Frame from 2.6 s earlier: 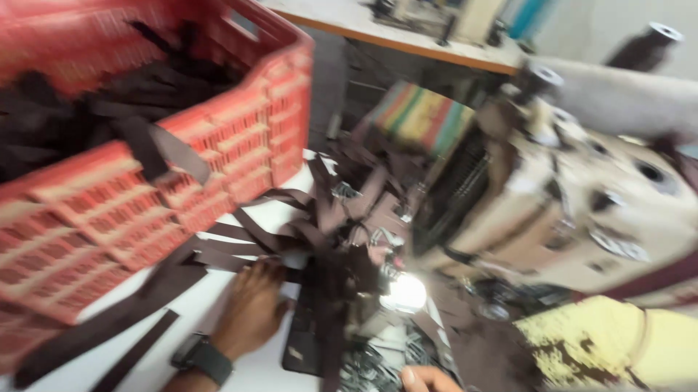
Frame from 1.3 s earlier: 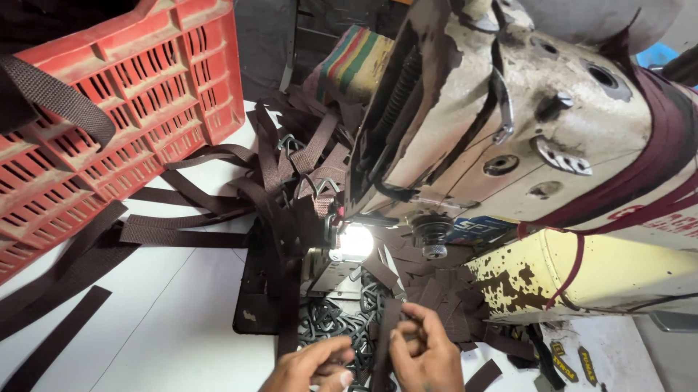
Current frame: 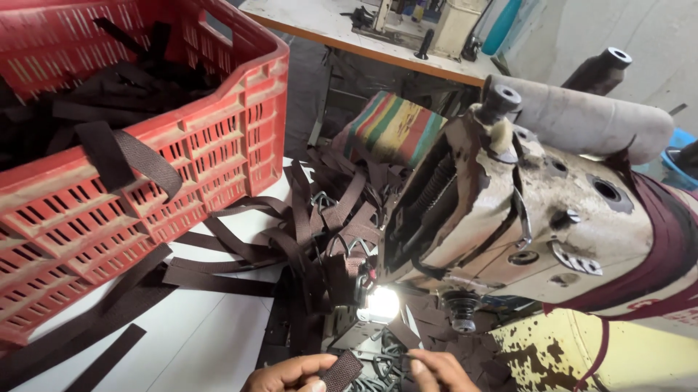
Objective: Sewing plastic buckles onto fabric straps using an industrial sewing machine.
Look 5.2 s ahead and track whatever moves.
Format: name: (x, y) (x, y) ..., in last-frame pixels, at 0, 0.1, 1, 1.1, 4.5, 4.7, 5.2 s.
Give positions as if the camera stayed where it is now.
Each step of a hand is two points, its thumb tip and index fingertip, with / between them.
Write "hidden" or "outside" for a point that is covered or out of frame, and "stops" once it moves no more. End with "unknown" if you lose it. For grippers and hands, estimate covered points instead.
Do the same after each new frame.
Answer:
short brown webbing strap: (352, 372) (345, 370) (371, 370) (369, 373) (357, 313) stops
long brown webbing strap: (109, 357) (109, 357) (109, 357) (109, 357) (304, 343) (388, 345) (383, 322)
gray triangular buckle: (401, 365) (383, 363) hidden hidden hidden hidden (359, 344)
right hand: (413, 367)/(410, 356) (398, 372)/(390, 359) (350, 381)/(333, 379) (358, 381)/(343, 375) (339, 366)/(326, 368) (392, 361)/(372, 351) (398, 328)/(394, 316)

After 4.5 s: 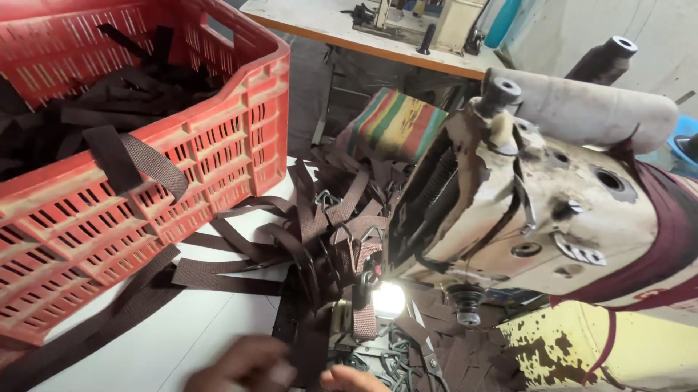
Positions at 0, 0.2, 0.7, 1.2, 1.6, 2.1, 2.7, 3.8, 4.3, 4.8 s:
short brown webbing strap: (364, 320) (364, 320) (364, 320) (370, 319) (369, 320) (368, 320) (362, 319) (361, 287) stops
long brown webbing strap: (311, 348) (394, 351) (389, 327) (388, 329) (387, 330) (384, 334) (381, 329) (388, 302) (390, 304) (350, 248)
gray triangular buckle: hidden hidden (365, 351) (365, 345) (365, 347) (365, 349) (355, 339) (366, 305) (368, 306) (384, 290)
left hand: (281, 373)/(276, 358) (347, 357)/(332, 329) (358, 326)/(358, 339) (358, 327)/(357, 341) (359, 328)/(356, 341) (361, 322)/(352, 307) (352, 314)/(355, 310) (354, 275)/(361, 270) (354, 282)/(376, 267) (355, 308)/(355, 280)
right hand: (348, 370)/(336, 372) (399, 366)/(379, 356) (405, 333)/(401, 321) (394, 325)/(390, 319) (390, 324)/(386, 316) (385, 324)/(379, 313) (358, 357)/(341, 367) (365, 316)/(350, 338) (364, 315)/(345, 326) (390, 306)/(393, 296)

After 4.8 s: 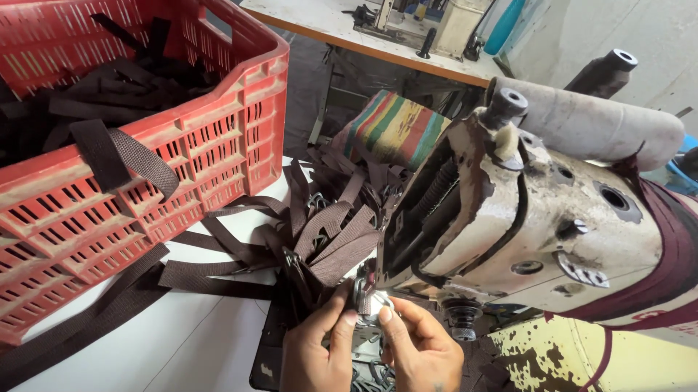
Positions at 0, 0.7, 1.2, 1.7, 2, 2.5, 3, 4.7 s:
short brown webbing strap: (354, 296) (342, 294) (344, 298) (342, 271) (339, 266) (339, 266) (339, 266) hidden
long brown webbing strap: (347, 257) (344, 260) (311, 304) (305, 302) (308, 303) (308, 303) (308, 303) hidden
gray triangular buckle: (382, 304) (379, 301) (363, 271) (361, 247) (361, 247) (361, 247) (361, 247) hidden
left hand: (350, 320)/(351, 290) (343, 329)/(335, 287) (363, 336)/(344, 317) (374, 332)/(352, 308) (361, 357)/(351, 325) (347, 331)/(342, 297) (333, 364)/(329, 350) outside
right hand: (385, 317)/(388, 307) (391, 314)/(396, 310) (362, 345)/(356, 345) (371, 337)/(365, 338) (372, 339)/(367, 342) (377, 352)/(371, 361) (446, 356)/(443, 348) unknown

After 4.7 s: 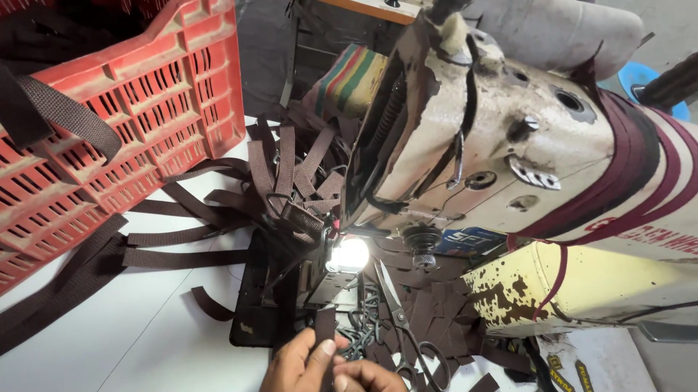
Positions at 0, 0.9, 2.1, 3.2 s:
short brown webbing strap: (325, 330) (325, 352) (304, 320) (332, 304)
gray triangular buckle: hidden (357, 346) (317, 333) hidden
left hand: (326, 349)/(340, 345) (301, 363)/(325, 340) (295, 316)/(287, 287) (322, 296)/(324, 280)

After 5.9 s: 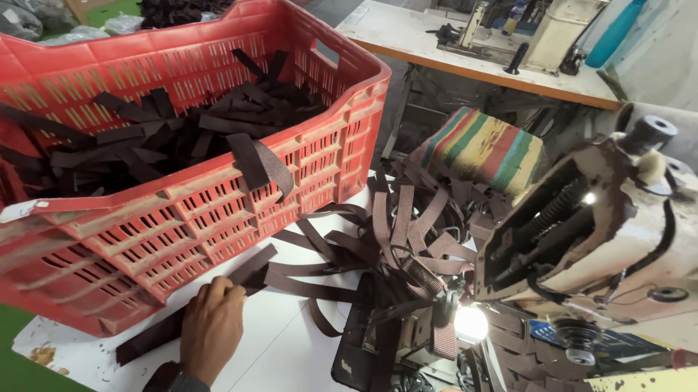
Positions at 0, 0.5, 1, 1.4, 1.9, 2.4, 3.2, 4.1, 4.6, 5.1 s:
short brown webbing strap: (444, 338) (444, 338) (444, 338) (440, 337) (441, 341) (446, 343) (444, 345) (441, 312) stops
long brown webbing strap: (218, 292) (239, 278) (391, 357) (494, 375) (479, 356) (477, 356) (485, 373) (479, 336) stops
gray triangular buckle: hidden hidden hidden hidden (444, 373) (447, 375) (441, 375) (449, 335) stops
left hand: (240, 300)/(240, 300) (244, 287)/(236, 278) (358, 377)/(365, 352) (449, 369)/(442, 355) (441, 350)/(442, 362) (445, 349)/(442, 364) (442, 342)/(446, 339) (441, 307)/(453, 292) (447, 298)/(455, 285) (447, 298)/(455, 287)

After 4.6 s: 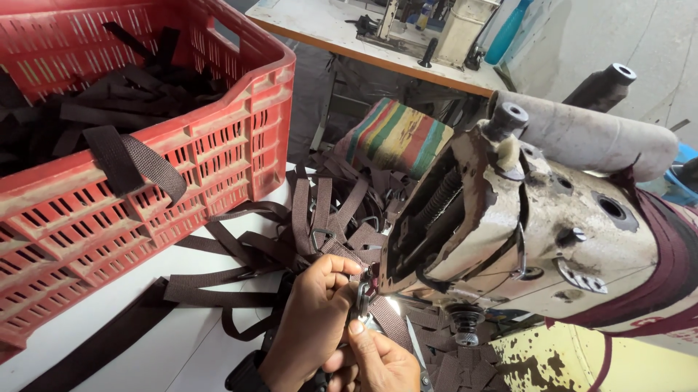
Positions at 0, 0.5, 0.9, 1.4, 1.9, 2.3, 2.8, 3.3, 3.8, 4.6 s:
short brown webbing strap: (359, 302) (357, 304) (358, 303) (358, 304) (356, 302) (356, 299) (347, 323) (345, 302) (330, 266) (330, 266)
long brown webbing strap: (389, 322) (388, 324) (389, 324) (390, 324) (345, 263) (346, 264) (315, 298) (308, 316) (289, 323) (289, 323)
gray triangular buckle: (368, 321) (367, 323) (367, 324) (368, 323) (380, 310) (378, 306) (365, 283) (359, 271) (355, 252) (355, 252)
short brown webbing strap: hidden hidden hidden hidden hidden hidden hidden hidden outside (393, 388)
left hand: (354, 291)/(362, 278) (354, 291)/(362, 279) (356, 292)/(382, 284) (355, 291)/(380, 282) (351, 323)/(353, 296) (349, 314)/(351, 284) (339, 363)/(333, 329) (351, 355)/(349, 320) (295, 372)/(297, 356) outside
right hand: (358, 329)/(337, 340) (358, 329)/(335, 341) (357, 330)/(335, 342) (359, 329)/(340, 343) (386, 320)/(390, 312) (387, 312)/(392, 311) (377, 341)/(370, 349) (364, 339)/(354, 346) (442, 354)/(438, 346) outside

